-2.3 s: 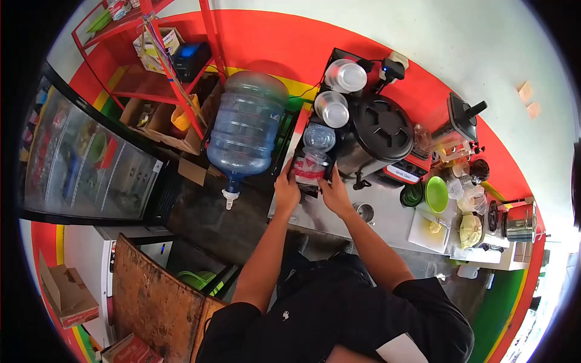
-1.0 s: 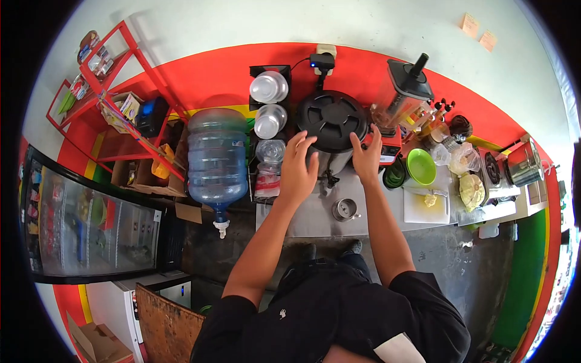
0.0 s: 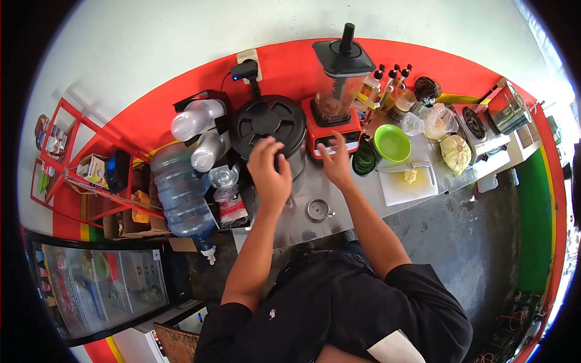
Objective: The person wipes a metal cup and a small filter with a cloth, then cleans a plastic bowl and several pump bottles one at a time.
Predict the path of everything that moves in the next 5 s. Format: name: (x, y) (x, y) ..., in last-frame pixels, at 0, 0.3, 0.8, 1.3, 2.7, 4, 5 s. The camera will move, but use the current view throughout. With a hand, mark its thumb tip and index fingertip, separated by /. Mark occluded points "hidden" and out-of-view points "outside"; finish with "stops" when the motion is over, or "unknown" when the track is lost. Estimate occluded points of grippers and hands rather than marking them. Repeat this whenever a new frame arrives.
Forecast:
green and dark gray cloth: (364, 159) (364, 159) (364, 159) (362, 156) (295, 222) (349, 203) (311, 181)
metal cup with handle and flange: (318, 210) (318, 210) (318, 210) (318, 210) (267, 233) (297, 219) (301, 229)
small round metal filter disc: (317, 209) (317, 209) hidden hidden (267, 233) hidden hidden
left hand: (282, 157)/(278, 143) (327, 166)/(320, 142) (330, 162)/(313, 135) (329, 171)/(316, 148) (274, 241)/(256, 225) (295, 220)/(297, 215) (306, 173)/(309, 171)
right hand: (315, 148)/(328, 131) (356, 129)/(369, 122) (350, 131)/(356, 119) (352, 154)/(360, 138) (296, 241)/(285, 224) (361, 185)/(347, 187) (302, 200)/(315, 164)

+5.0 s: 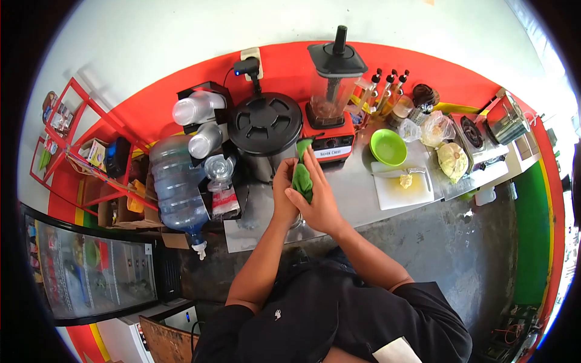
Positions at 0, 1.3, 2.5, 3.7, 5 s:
green and dark gray cloth: (302, 171) (313, 168) (300, 197) (302, 169) (306, 142)
small round metal filter disc: hidden (296, 154) (277, 183) (287, 168) (290, 135)
left hand: (298, 164)/(301, 163) (300, 158)/(291, 158) (273, 175)/(284, 173) (290, 164)/(293, 156) (297, 143)/(302, 130)
right hand: (292, 187)/(307, 153) (301, 156)/(302, 164) (315, 198)/(293, 181) (310, 186)/(303, 159) (305, 179)/(305, 141)

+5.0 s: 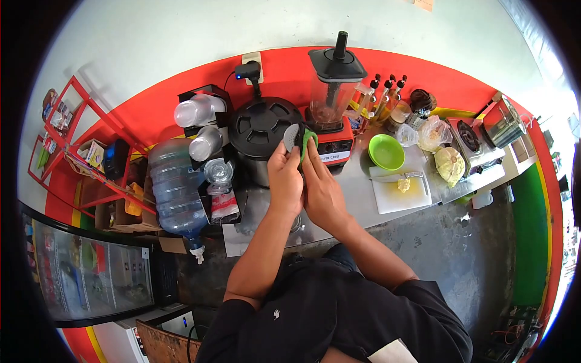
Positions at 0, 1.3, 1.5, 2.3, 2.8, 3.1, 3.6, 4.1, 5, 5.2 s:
green and dark gray cloth: (307, 145) (314, 167) (322, 174) (326, 201) (314, 207) (309, 212) (320, 207) (344, 188) (353, 169) (375, 151)
metal cup with handle and flange: (296, 224) (296, 224) (296, 224) (296, 224) (296, 224) (296, 224) (284, 221) (318, 196) (333, 140) (355, 168)
small round metal filter disc: (291, 138) (316, 188) (320, 191) (306, 184) (270, 221) (258, 227) (253, 227) (248, 227) stops
left hand: (298, 146)/(304, 134) (311, 176)/(317, 169) (317, 180)/(323, 175) (302, 179)/(309, 169) (268, 221)/(267, 214) (260, 227)/(255, 219) (283, 233)/(274, 211) (320, 203)/(317, 182) (333, 144)/(317, 119) (353, 172)/(343, 146)
right hand: (306, 182)/(307, 144) (338, 192)/(316, 170) (338, 197)/(321, 175) (336, 175)/(341, 174) (321, 194)/(322, 195) (309, 224)/(304, 207) (326, 215)/(325, 203) (347, 194)/(344, 184) (363, 171)/(357, 141) (375, 148)/(384, 117)

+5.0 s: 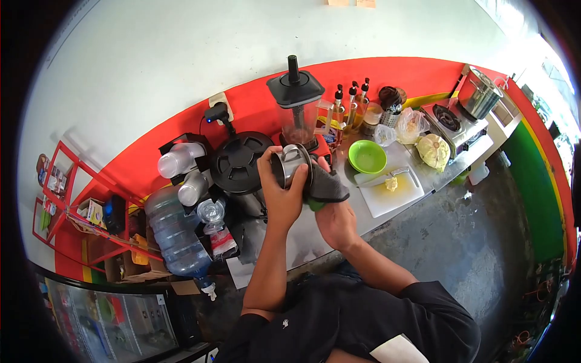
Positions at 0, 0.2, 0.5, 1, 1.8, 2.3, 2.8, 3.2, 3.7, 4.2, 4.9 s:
green and dark gray cloth: (324, 186) (340, 164) (330, 175) (357, 167) (301, 159) (301, 156) (293, 161) (285, 210) (281, 212) (263, 221) (272, 209)
metal cup with handle and flange: (293, 166) (319, 186) (299, 177) (342, 175) (267, 159) (282, 185) (286, 194) (254, 198) (251, 199) (242, 214) (242, 210)
left hand: (300, 168)/(281, 148) (323, 189)/(309, 166) (300, 175)/(286, 157) (346, 178)/(329, 151) (258, 146)/(277, 144) (259, 170)/(274, 155) (270, 183)/(278, 166) (226, 198)/(240, 174) (226, 195)/(242, 176) (236, 211)/(243, 195) (229, 208)/(234, 190)
right hand: (333, 186)/(323, 158) (337, 162)/(343, 129) (315, 186)/(317, 153) (351, 140)/(353, 132) (289, 179)/(296, 146) (295, 171)/(294, 149) (291, 162)/(288, 149) (280, 213)/(285, 196) (274, 214)/(278, 203) (262, 212)/(266, 206) (269, 197)/(273, 194)

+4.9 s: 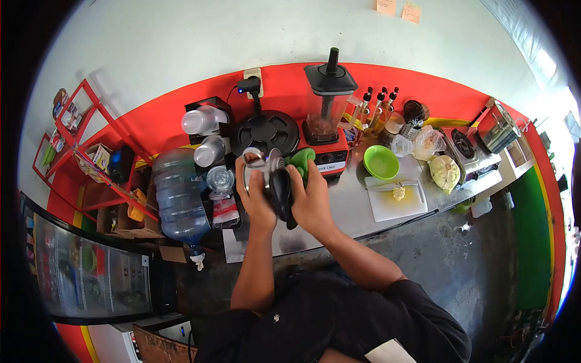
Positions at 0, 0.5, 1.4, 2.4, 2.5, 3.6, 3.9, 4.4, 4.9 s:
green and dark gray cloth: (290, 181) (312, 152) (311, 170) (307, 200) (310, 205) (325, 190) (307, 174) (303, 168) (300, 202)
metal cup with handle and flange: (263, 174) (286, 171) (288, 178) (275, 182) (279, 184) (289, 178) (273, 174) (271, 172) (267, 176)
left hand: (250, 170)/(258, 155) (305, 171)/(278, 142) (305, 192)/(281, 146) (288, 193)/(268, 148) (294, 198)/(274, 151) (314, 189)/(274, 151) (300, 182)/(254, 151) (298, 183)/(259, 149) (293, 187)/(254, 150)
right hand: (291, 169)/(294, 168) (314, 155)/(317, 141) (312, 169)/(314, 152) (296, 176)/(298, 166) (301, 179)/(304, 164) (311, 148)/(328, 133) (307, 177)/(304, 163) (299, 165)/(301, 147) (293, 163)/(293, 143)

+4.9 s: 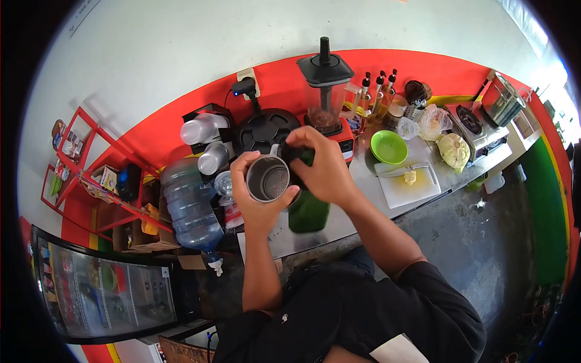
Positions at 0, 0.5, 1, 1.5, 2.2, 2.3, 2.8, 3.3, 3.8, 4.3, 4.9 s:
green and dark gray cloth: (308, 200) (290, 209) (295, 208) (286, 200) (368, 176) (380, 179) (423, 164) (425, 151) (382, 144) (342, 177) (326, 259)
metal cup with handle and flange: (270, 178) (261, 172) (263, 182) (264, 166) (349, 136) (360, 135) (403, 123) (409, 126) (355, 129) (303, 170) (293, 251)
left hand: (298, 186)/(254, 153) (283, 173)/(245, 151) (266, 196)/(252, 153) (271, 168)/(249, 146) (344, 133)/(328, 114) (348, 130)/(341, 113) (393, 116)/(384, 102) (414, 126)/(394, 100) (357, 143)/(349, 119) (312, 171)/(283, 146) (288, 264)/(256, 228)
right hand: (296, 161)/(293, 141) (293, 191)/(292, 179) (288, 175)/(283, 164) (281, 192)/(287, 177) (361, 151)/(363, 139) (371, 153)/(374, 138) (414, 145)/(415, 125) (418, 150)/(423, 134) (376, 142)/(378, 129) (337, 140)/(336, 128) (327, 252)/(301, 259)

